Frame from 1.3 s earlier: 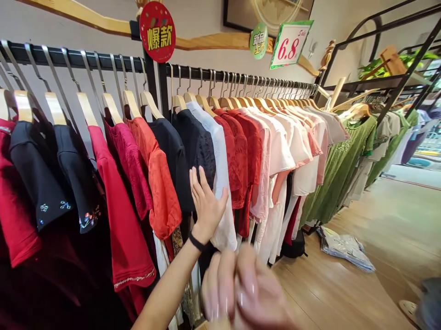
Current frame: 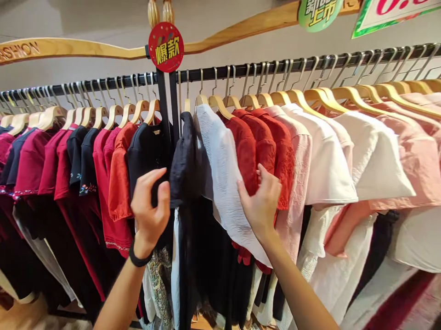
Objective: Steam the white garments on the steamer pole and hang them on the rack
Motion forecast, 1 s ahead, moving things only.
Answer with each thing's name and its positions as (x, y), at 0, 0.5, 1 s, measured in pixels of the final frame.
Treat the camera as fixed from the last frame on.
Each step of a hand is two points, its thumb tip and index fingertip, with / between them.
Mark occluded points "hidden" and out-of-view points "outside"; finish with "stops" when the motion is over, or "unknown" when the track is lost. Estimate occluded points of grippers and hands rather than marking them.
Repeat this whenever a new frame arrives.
white short-sleeved top: (225, 179) (182, 213) (168, 223)
red short-sleeved top: (245, 158) (203, 168) (195, 169)
red textured blouse: (265, 148) (234, 161) (244, 176)
left hand: (168, 180)/(165, 167) (193, 134)/(198, 123) (197, 145)/(197, 130)
right hand: (242, 181)/(249, 169) (223, 185)/(219, 171) (271, 190)/(272, 177)

